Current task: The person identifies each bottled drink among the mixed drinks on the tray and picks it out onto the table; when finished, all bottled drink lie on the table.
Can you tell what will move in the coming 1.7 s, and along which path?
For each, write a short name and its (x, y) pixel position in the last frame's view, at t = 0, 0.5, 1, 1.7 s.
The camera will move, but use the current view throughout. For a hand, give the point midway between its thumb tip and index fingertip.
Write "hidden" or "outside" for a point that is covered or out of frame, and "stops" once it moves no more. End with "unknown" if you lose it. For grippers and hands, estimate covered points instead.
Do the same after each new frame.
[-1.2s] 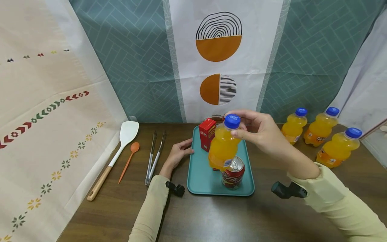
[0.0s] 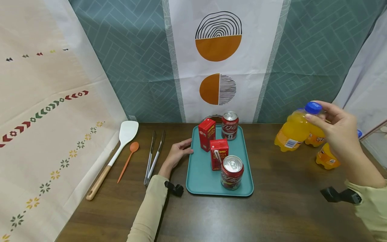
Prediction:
orange soda bottle with blue cap: (295, 129) (304, 139) (304, 146) (306, 151)
right hand: (307, 110) (316, 121) (316, 131) (316, 137)

